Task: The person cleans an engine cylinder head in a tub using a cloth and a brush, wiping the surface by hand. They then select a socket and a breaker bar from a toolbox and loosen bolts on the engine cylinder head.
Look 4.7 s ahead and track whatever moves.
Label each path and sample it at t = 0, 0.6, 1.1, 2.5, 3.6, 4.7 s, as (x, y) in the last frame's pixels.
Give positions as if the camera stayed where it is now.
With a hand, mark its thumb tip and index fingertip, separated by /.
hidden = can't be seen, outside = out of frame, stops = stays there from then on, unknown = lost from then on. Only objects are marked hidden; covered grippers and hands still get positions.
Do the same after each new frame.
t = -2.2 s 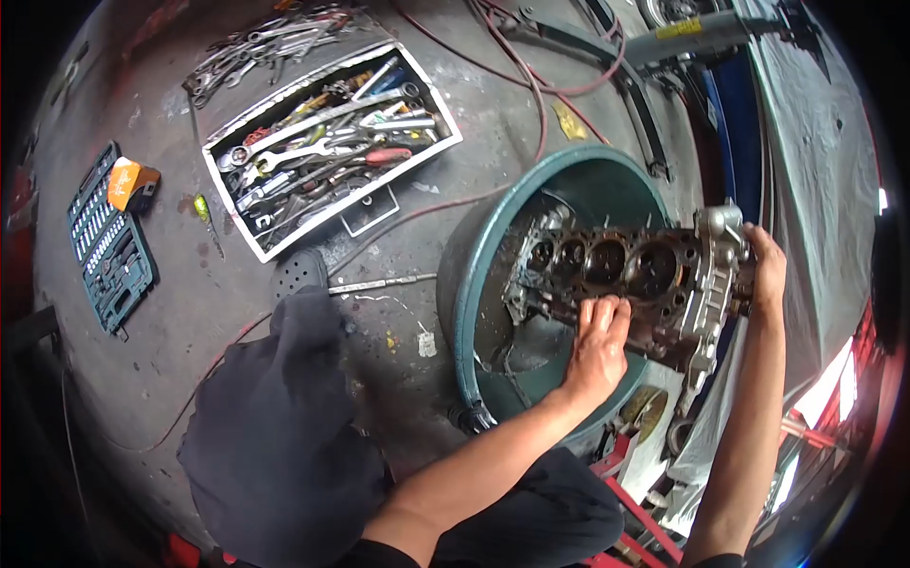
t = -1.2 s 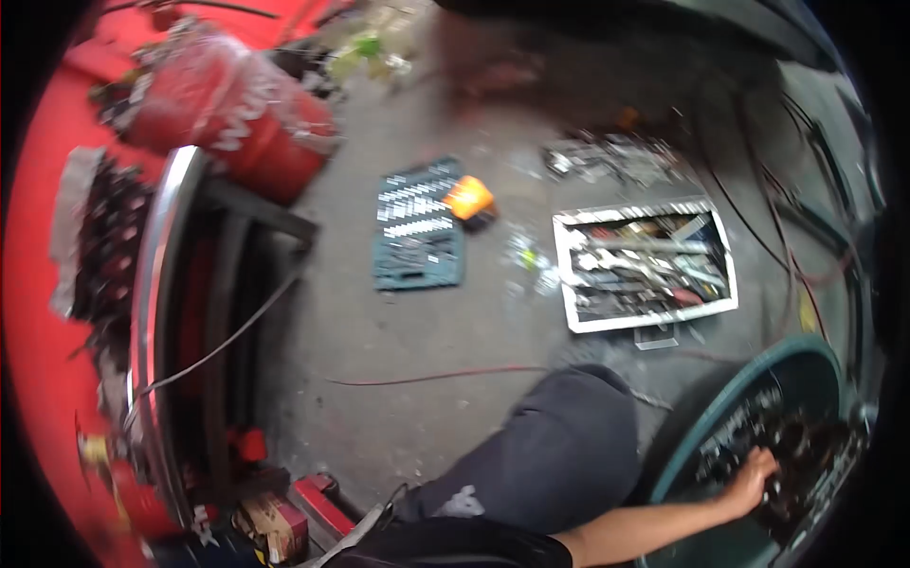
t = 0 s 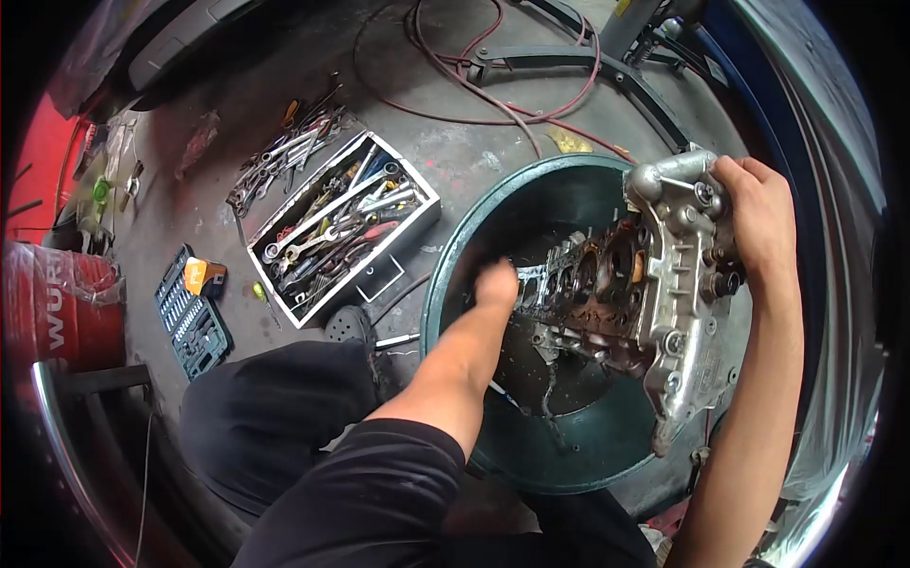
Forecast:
engine cylinder head: (626, 291) (623, 295) (626, 297) (627, 298) (627, 300) (657, 315)
blue and white toothbrush: (505, 396) (505, 396) hidden hidden hidden (479, 369)
small dark scrubbing cloth: hidden (535, 302) (543, 322) (546, 318) (544, 317) hidden
left hand: (504, 274)/(503, 274) (539, 312)/(540, 302) (562, 347)/(550, 309) (566, 345)/(555, 308) (556, 334)/(559, 329) (504, 393)/(503, 385)

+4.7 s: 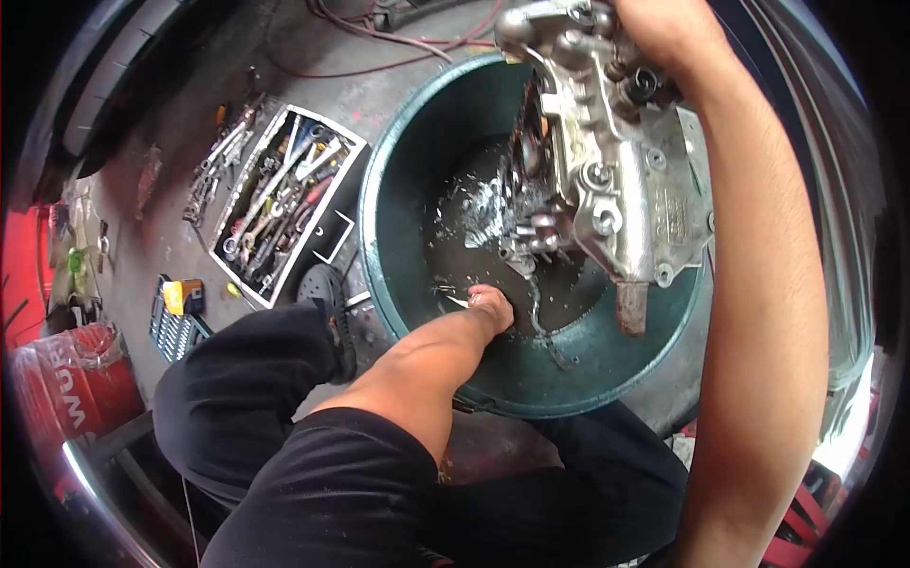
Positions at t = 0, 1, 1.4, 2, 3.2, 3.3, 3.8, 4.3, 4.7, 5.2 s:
blue and white toothbrush: (458, 301) (540, 234) (558, 230) (556, 216) (537, 189) (537, 176) (539, 179) (520, 250) (506, 295) (506, 295)
left hand: (489, 320)/(488, 313) (516, 249)/(521, 257) (518, 251)/(527, 262) (508, 237)/(520, 252) (492, 208)/(499, 214) (491, 203)/(495, 209) (496, 198)/(502, 208) (494, 266)/(493, 264) (478, 203)/(473, 196) (477, 212)/(473, 202)

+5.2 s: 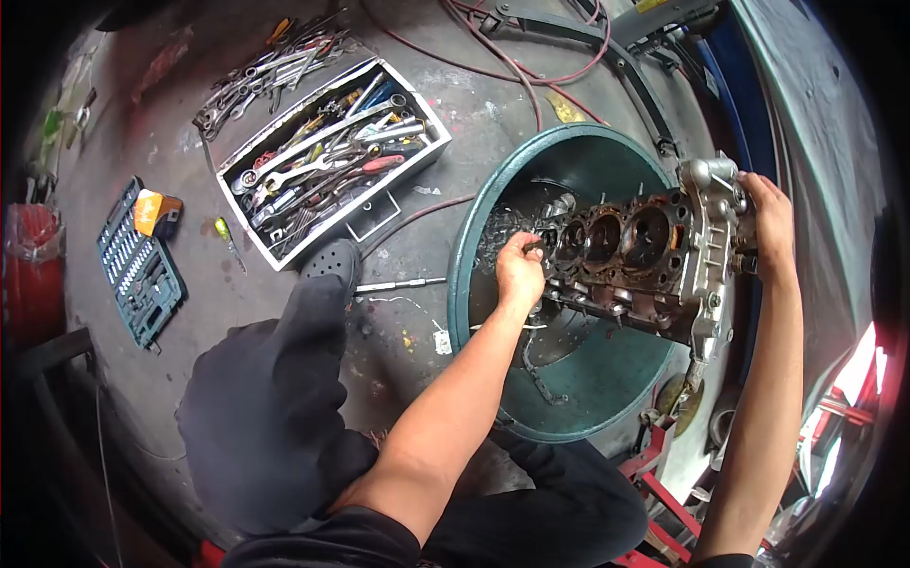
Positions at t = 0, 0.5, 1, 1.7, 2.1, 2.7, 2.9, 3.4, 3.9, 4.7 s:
engine cylinder head: (647, 260) (644, 262) (639, 263) (640, 263) (628, 256) stops
small dark scrubbing cloth: (536, 246) (584, 248) (581, 254) (564, 265) hidden hidden hidden hidden hidden hidden
left hand: (540, 254)/(539, 245) (582, 258)/(582, 246) (581, 267)/(590, 251) (563, 285)/(566, 263) (547, 317)/(545, 284) (542, 345)/(544, 305) (559, 350)/(559, 329) (531, 378)/(553, 337) (513, 350)/(538, 316) (649, 494)/(667, 470)
right hand: (745, 174)/(735, 186) (746, 177)/(735, 183) (745, 176)/(737, 188) (748, 176)/(739, 189) (748, 172)/(739, 178) (789, 226)/(791, 203) (800, 378)/(822, 341) (565, 471)/(603, 444) (665, 532)/(672, 531) outside

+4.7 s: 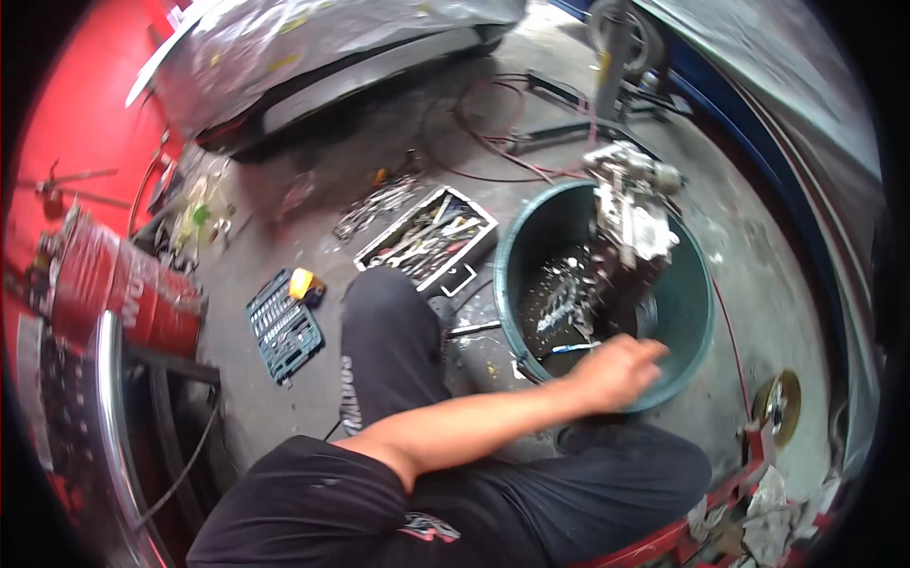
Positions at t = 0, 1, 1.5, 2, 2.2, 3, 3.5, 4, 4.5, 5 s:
white-grey rag: hidden (539, 346) (596, 266) (539, 273) (498, 224) (286, 352) stops
left hand: (651, 371)/(660, 347) (582, 326)/(573, 306) (532, 261)/(545, 261) (519, 244)/(529, 237) (440, 242)/(433, 203) (349, 268)/(341, 253) (418, 259)/(401, 238) (417, 260)/(403, 241) (416, 264)/(410, 249) (416, 263)/(412, 247)
right hand: (772, 556)/(776, 540) (586, 393)/(542, 327) (536, 356)/(570, 309) (576, 255)/(569, 234) (468, 209)/(473, 182) (473, 295)/(476, 288) (449, 298)/(451, 293) (439, 299)/(440, 293) (435, 296)/(437, 290) (406, 231)/(406, 227)

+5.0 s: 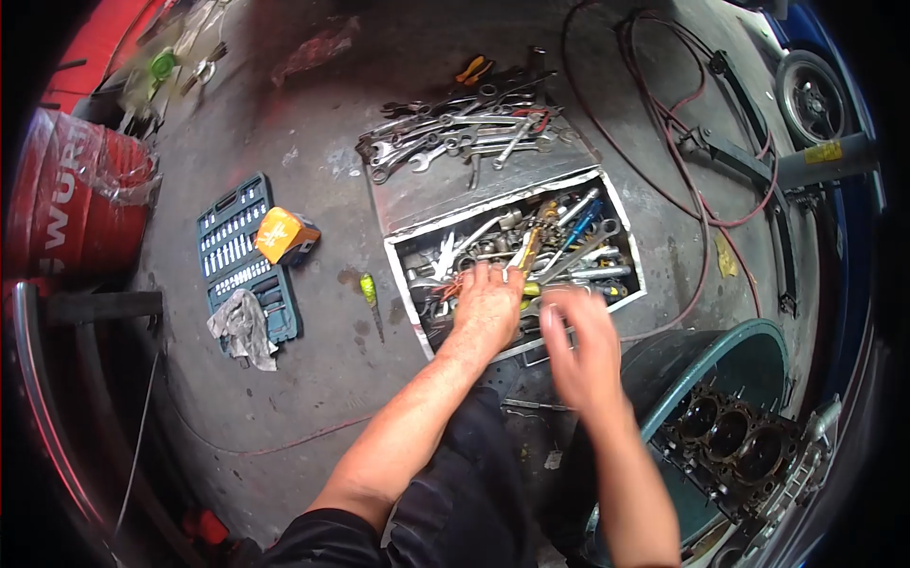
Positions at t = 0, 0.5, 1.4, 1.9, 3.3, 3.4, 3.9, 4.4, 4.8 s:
long chrome ratchet wrench: hidden hidden (565, 254) hidden (497, 244) (495, 246) (480, 253) stops
red-handled screwdriver: hidden hidden hidden hidden (586, 255) (586, 255) (583, 287) stops
left hand: (504, 309)/(508, 270) (494, 326)/(497, 277) (507, 279)/(496, 228) (508, 287)/(519, 233) (547, 283)/(557, 227) (548, 281)/(556, 223) (542, 301)/(553, 254) (440, 295)/(432, 268) (489, 298)/(488, 281)
right hand: (544, 319)/(546, 303) (536, 254)/(554, 251) (552, 330)/(564, 305) (568, 301)/(569, 245) (612, 255)/(610, 220) (615, 253)/(622, 233) (570, 294)/(587, 289) (585, 298)/(595, 296) (601, 318)/(602, 314)

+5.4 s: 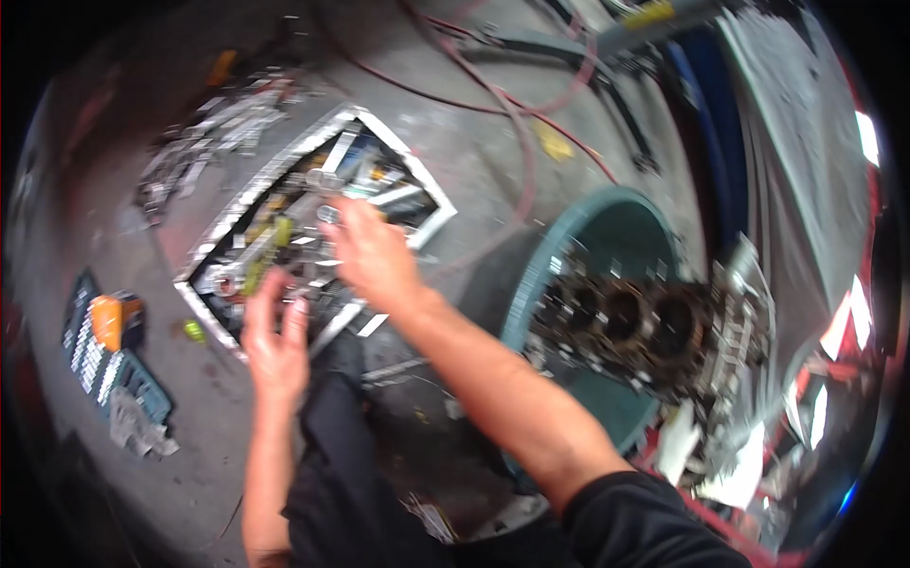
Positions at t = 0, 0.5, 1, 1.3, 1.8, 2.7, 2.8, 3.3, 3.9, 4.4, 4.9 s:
engine cylinder head: (654, 334) (654, 334) (654, 334) (654, 334) (654, 334) (662, 322) (658, 315) (661, 316) (644, 302) (644, 308) (640, 312)
long steel socket: (330, 217) (270, 340) (257, 415) outside outside (798, 425) (801, 412) (780, 331) (723, 329) (696, 339) (707, 352)
steel breaker bar: hidden (289, 289) (303, 307) outside outside (780, 446) (784, 432) (767, 338) (725, 315) (696, 342) (703, 351)
left hand: (300, 302)/(280, 275) (279, 363)/(269, 364) (264, 448)/(247, 429) outside outside (768, 403)/(794, 370) (756, 394)/(784, 363) (742, 396)/(767, 369) (734, 385)/(759, 356) (735, 391)/(756, 367) (733, 392)/(752, 366)
right hand: (328, 233)/(339, 210) (278, 284)/(278, 285) (307, 305)/(329, 280) outside outside (783, 456)/(778, 441) (791, 436)/(784, 423) (766, 346)/(759, 339) (711, 343)/(711, 327) (694, 354)/(693, 338) (702, 360)/(698, 347)

